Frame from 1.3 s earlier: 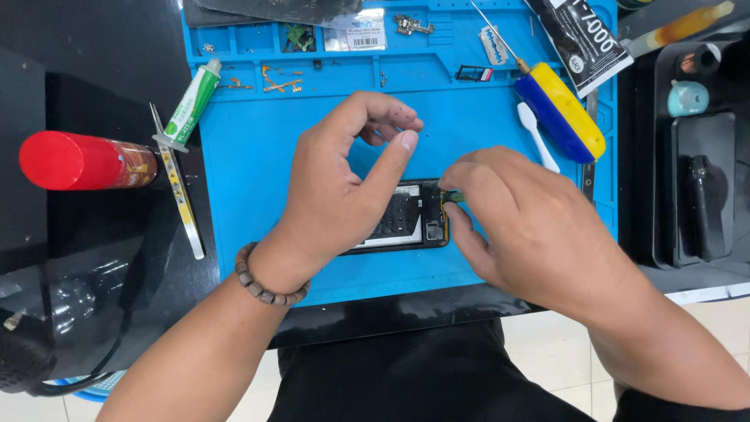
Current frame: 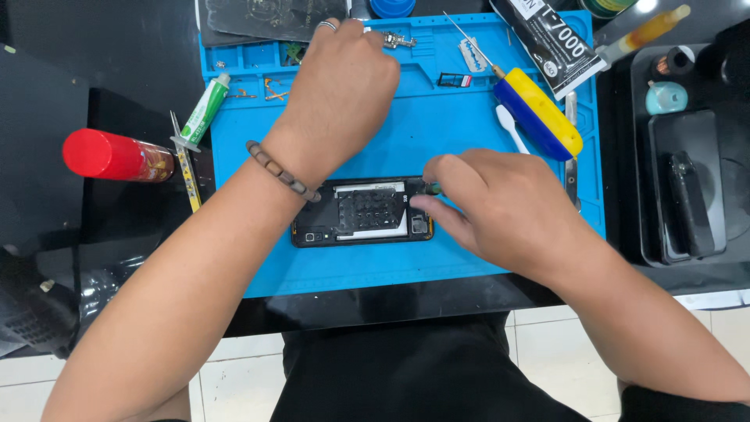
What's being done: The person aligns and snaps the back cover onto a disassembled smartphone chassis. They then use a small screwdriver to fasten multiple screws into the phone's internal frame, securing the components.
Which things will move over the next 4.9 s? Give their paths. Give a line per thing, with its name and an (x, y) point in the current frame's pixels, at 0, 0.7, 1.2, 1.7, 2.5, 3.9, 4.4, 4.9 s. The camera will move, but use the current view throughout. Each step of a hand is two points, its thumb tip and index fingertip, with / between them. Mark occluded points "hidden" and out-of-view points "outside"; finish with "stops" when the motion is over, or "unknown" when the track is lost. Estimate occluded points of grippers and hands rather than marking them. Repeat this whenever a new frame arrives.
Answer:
green precision screwdriver: (434, 188) (435, 184) (433, 184) (431, 184) (495, 130) (450, 211) (435, 220) hidden
left hand: (376, 71)/(372, 92) (374, 72)/(376, 63) (371, 71)/(370, 83) (388, 134)/(393, 110) (404, 150)/(394, 118) (374, 131)/(365, 89) (378, 133)/(374, 102) (377, 131)/(377, 109)
right hand: (421, 203)/(436, 175) (411, 207)/(433, 166) (422, 187)/(440, 188) (410, 210)/(428, 172) (466, 142)/(515, 113) (430, 226)/(448, 213) (420, 231)/(434, 222) (403, 245)/(429, 232)

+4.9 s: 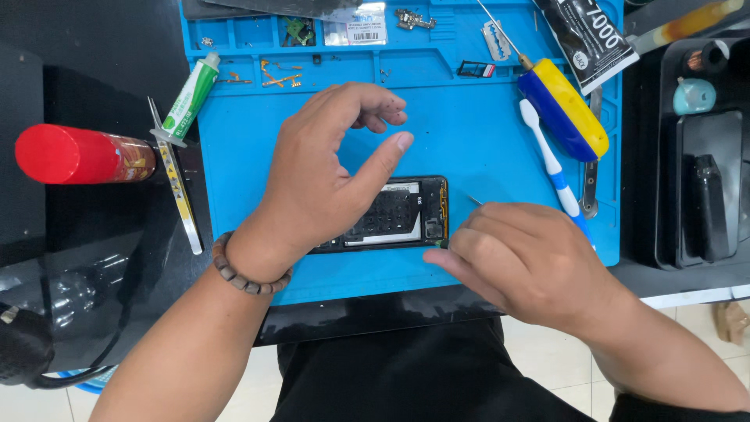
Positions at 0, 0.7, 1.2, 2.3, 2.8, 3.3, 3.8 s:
left hand: (405, 137)/(403, 110) (388, 84)/(379, 76) (372, 63)/(384, 70) (314, 117)/(308, 80) (327, 123)/(320, 89) (347, 140)/(333, 107) (357, 165)/(346, 132)
right hand: (426, 261)/(458, 249) (433, 262)/(453, 259) (430, 272)/(438, 235) (439, 266)/(443, 254) (423, 277)/(444, 245) (421, 260)/(451, 253) (430, 266)/(435, 243)

